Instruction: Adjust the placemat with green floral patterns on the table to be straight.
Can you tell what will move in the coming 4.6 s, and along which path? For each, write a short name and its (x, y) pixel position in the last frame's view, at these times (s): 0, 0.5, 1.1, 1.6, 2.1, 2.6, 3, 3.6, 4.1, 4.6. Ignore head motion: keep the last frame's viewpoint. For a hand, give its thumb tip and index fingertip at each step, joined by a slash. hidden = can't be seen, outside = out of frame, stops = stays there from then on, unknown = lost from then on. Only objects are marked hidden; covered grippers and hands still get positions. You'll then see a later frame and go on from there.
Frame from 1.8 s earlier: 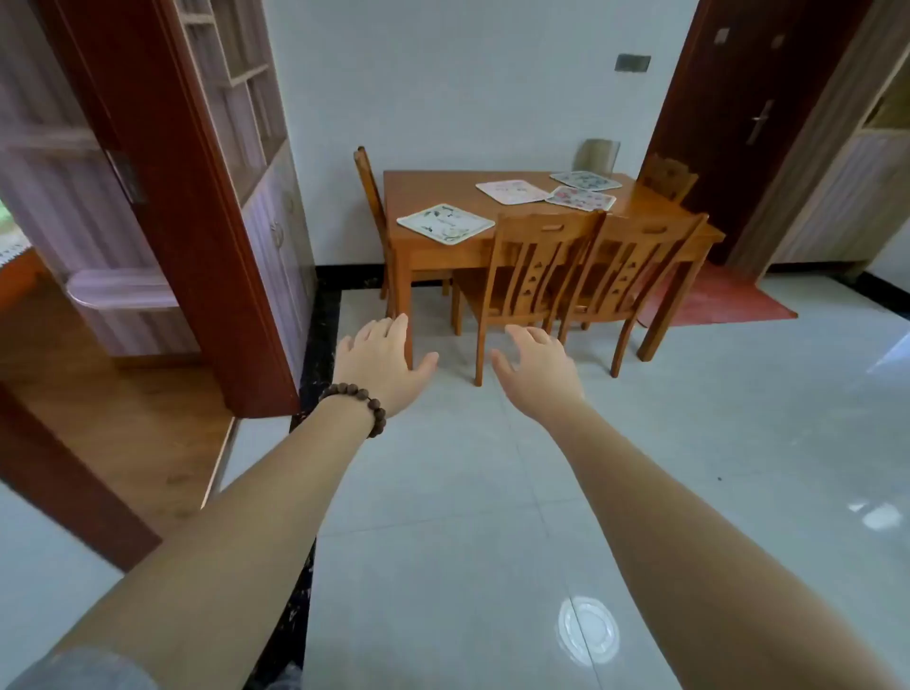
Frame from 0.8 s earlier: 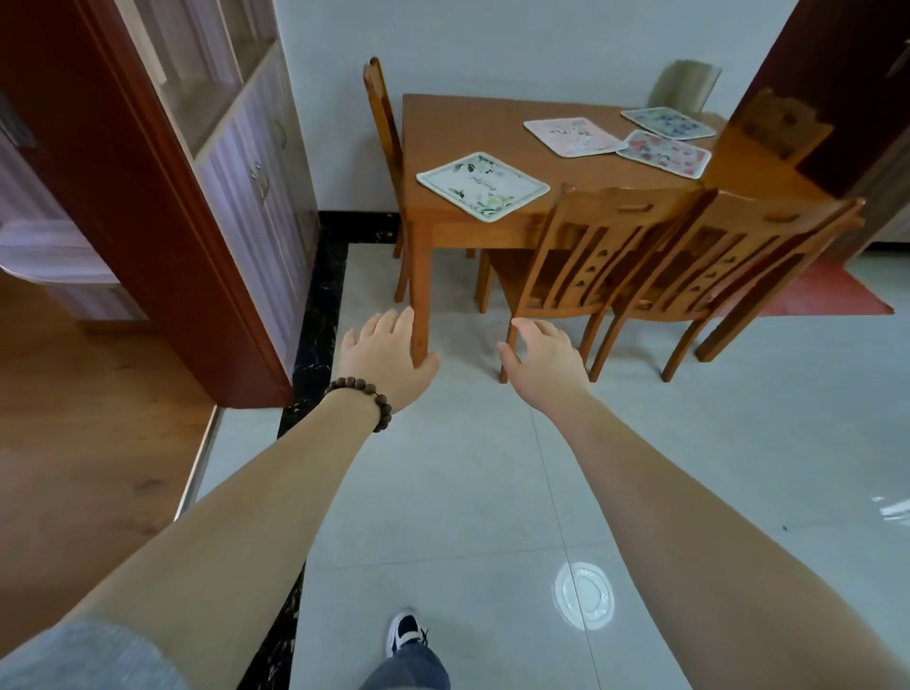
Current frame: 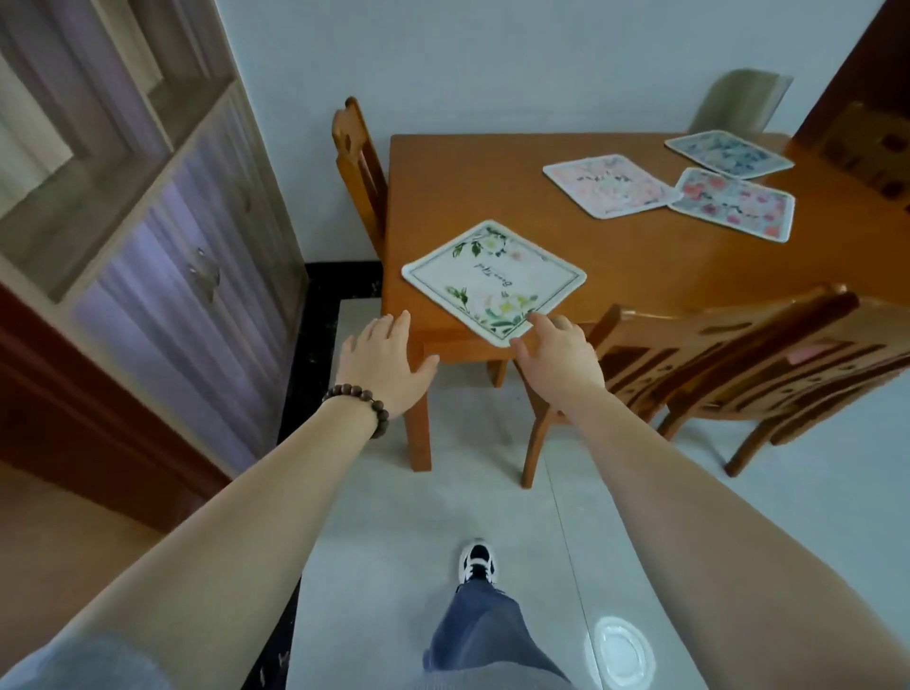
white placemat with green floral pattern: (493, 277) (493, 277) (491, 274) (486, 271) (473, 227) (462, 197) (462, 187) stops
left hand: (434, 350)/(402, 307) (457, 248)/(432, 217) (454, 296)/(430, 251) (446, 294)/(426, 261) (442, 250)/(418, 224) (441, 221)/(412, 200) (440, 210)/(413, 190) (424, 184)/(408, 163) (393, 164)/(391, 138) (402, 151)/(404, 127)
right hand: (517, 335)/(530, 310) (516, 240)/(528, 229) (503, 288)/(531, 273) (494, 284)/(516, 273) (484, 240)/(498, 227) (476, 209)/(484, 197) (473, 198)/(483, 187) (464, 190)/(478, 177) (421, 179)/(445, 164) (423, 178)/(451, 166)

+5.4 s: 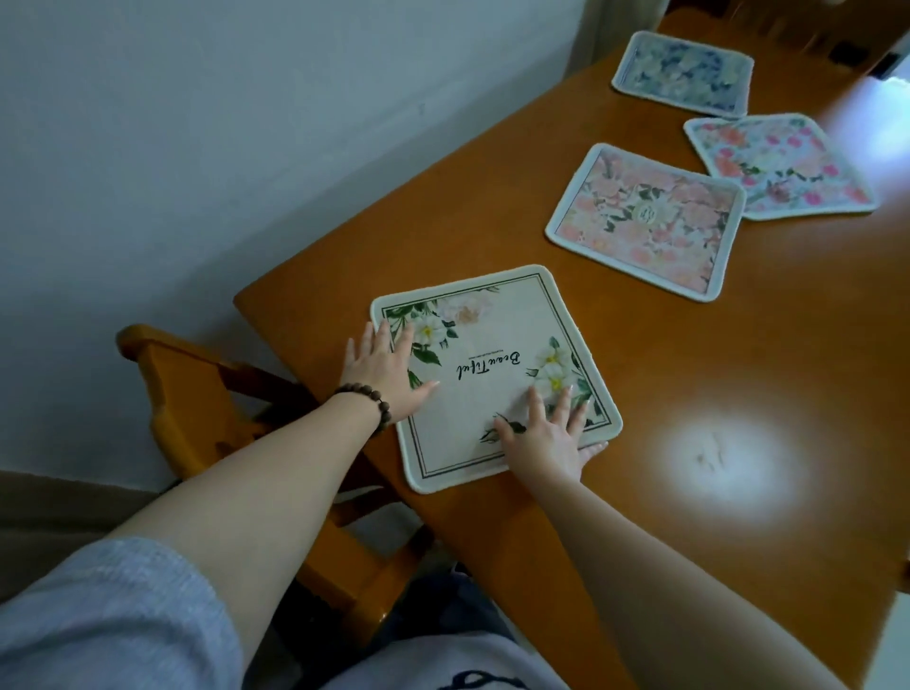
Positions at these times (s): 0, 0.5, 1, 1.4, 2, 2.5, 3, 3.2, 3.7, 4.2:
white placemat with green floral pattern: (491, 370) (476, 361) (483, 373) (496, 392) (466, 391) (465, 386) (451, 370) (444, 360) (442, 358) (432, 369)
left hand: (438, 375)/(410, 317) (423, 335)/(410, 283) (415, 356)/(413, 313) (427, 353)/(431, 319) (424, 338)/(432, 289) (421, 364)/(431, 309) (396, 363)/(404, 310) (388, 350)/(390, 299) (336, 418)/(382, 328) (330, 420)/(370, 336)
right hand: (494, 414)/(532, 382) (496, 370)/(521, 334) (509, 366)/(545, 331) (508, 400)/(568, 382) (477, 379)/(521, 323) (482, 405)/(537, 379) (467, 387)/(511, 355) (465, 371)/(509, 338) (493, 347)/(547, 324) (476, 363)/(534, 336)

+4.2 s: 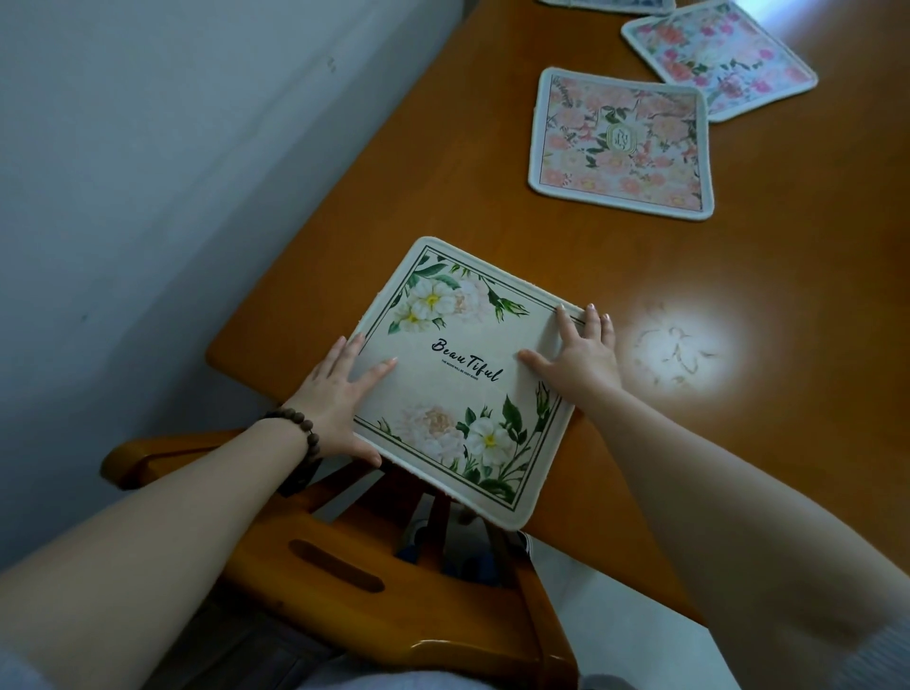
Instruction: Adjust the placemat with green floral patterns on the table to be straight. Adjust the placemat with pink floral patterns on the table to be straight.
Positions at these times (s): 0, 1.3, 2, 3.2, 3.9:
white placemat with green floral pattern: (466, 367) (472, 349) stops
left hand: (382, 461)/(391, 353) (603, 417)/(587, 357) (843, 493)/(814, 421) outside outside/(886, 253)
right hand: (518, 349)/(563, 302) (654, 420)/(695, 391) (897, 510)/outside outside outside

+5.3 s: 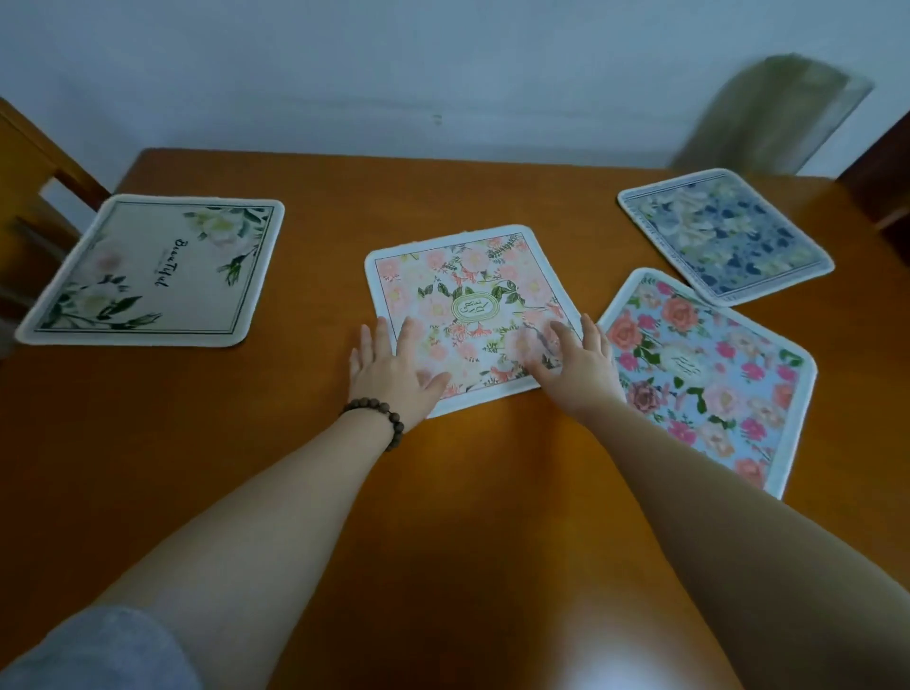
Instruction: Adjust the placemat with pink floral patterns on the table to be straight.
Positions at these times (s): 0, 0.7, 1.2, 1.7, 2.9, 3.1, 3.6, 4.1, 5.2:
pale pink floral placemat: (475, 307) (462, 322) (430, 403) (422, 526) (405, 484) (409, 478) (388, 532) (398, 529) (418, 580)
left hand: (447, 370)/(407, 315) (439, 364)/(410, 314) (398, 468)/(367, 405) (378, 631)/(346, 544) (300, 619)/(272, 540) (280, 583)/(269, 521) (295, 591)/(267, 526) (340, 645)/(289, 557) outside/(307, 635)
right hand: (531, 354)/(556, 320) (506, 343)/(534, 311) (483, 445)/(512, 397) (489, 612)/(519, 539) (461, 474)/(472, 421) (477, 497)/(495, 442) (458, 611)/(504, 561) (457, 593)/(493, 524) outside/(522, 640)

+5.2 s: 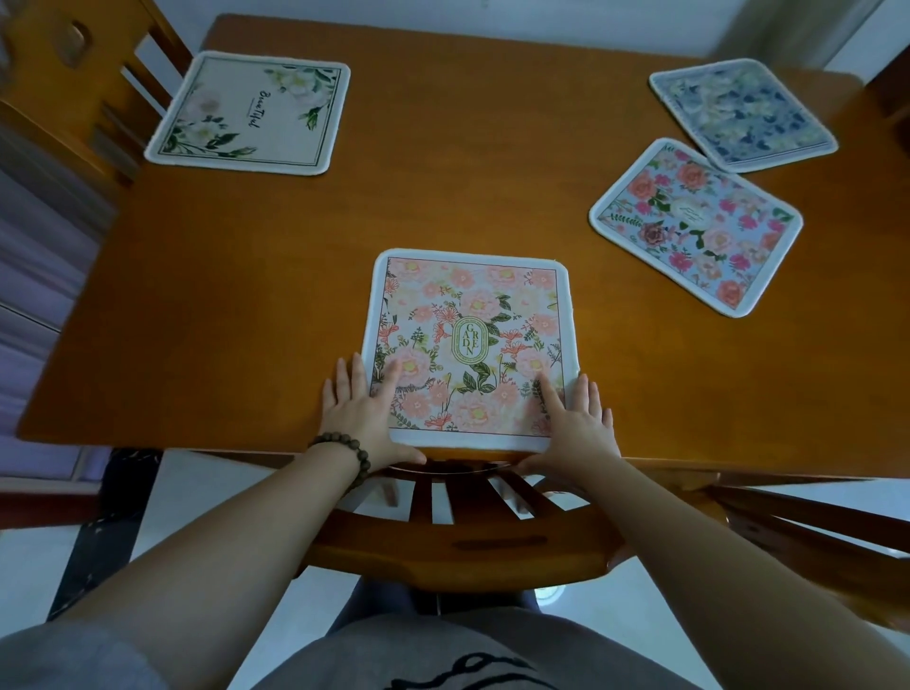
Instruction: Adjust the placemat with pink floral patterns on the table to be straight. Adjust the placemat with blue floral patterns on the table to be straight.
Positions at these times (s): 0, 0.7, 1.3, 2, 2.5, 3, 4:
left hand: (430, 456)/(394, 355) (425, 458)/(387, 357) (442, 381)/(410, 325) (658, 389)/(651, 319) (788, 411)/(761, 340) (822, 389)/(774, 324) (682, 238)/(642, 199)
right hand: (510, 466)/(547, 366) (507, 454)/(539, 367) (545, 390)/(589, 342) (787, 417)/(850, 395) outside (896, 374)/outside (766, 234)/(783, 207)

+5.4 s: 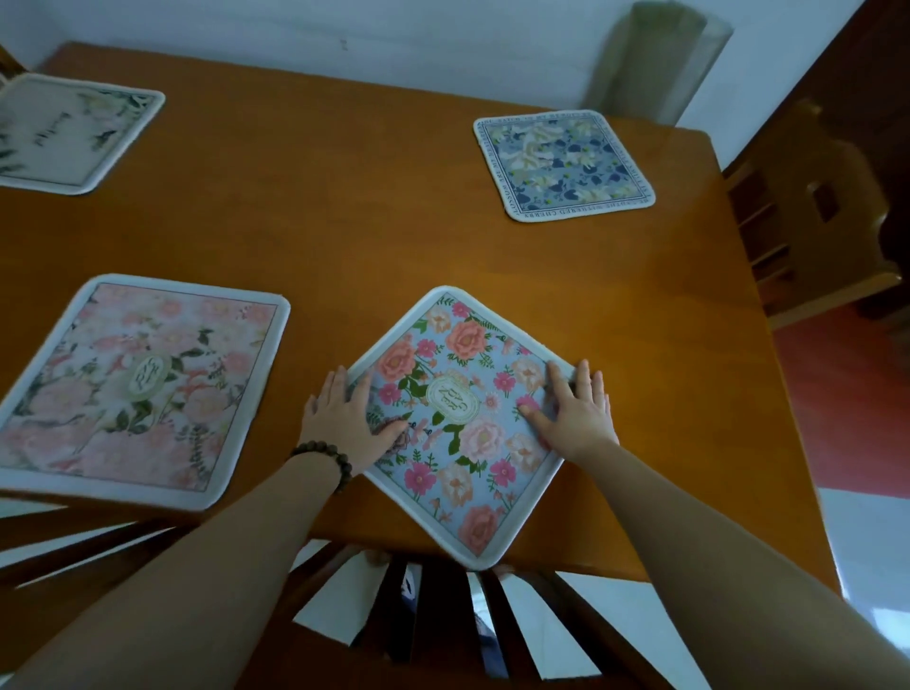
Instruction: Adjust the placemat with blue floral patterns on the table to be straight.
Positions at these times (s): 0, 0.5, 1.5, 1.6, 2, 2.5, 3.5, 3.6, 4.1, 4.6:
light blue placemat with pink roses: (454, 400) (463, 411) (475, 413) (476, 411) (482, 412) (480, 412) (468, 419) (465, 422) stops
left hand: (406, 419)/(369, 366) (411, 452)/(372, 399) (425, 474)/(416, 447) (423, 456)/(413, 429) (436, 399)/(437, 342) (446, 391)/(446, 336) (393, 463)/(377, 412) (390, 471)/(370, 425) (405, 500)/(374, 419) (408, 540)/(376, 441)
right hand: (519, 401)/(556, 359) (506, 444)/(557, 407) (479, 385)/(508, 349) (496, 392)/(525, 355) (518, 460)/(574, 431) (516, 468)/(564, 450) (517, 402)/(539, 369) (516, 394)/(535, 360) (499, 495)/(554, 449) (495, 512)/(559, 447)

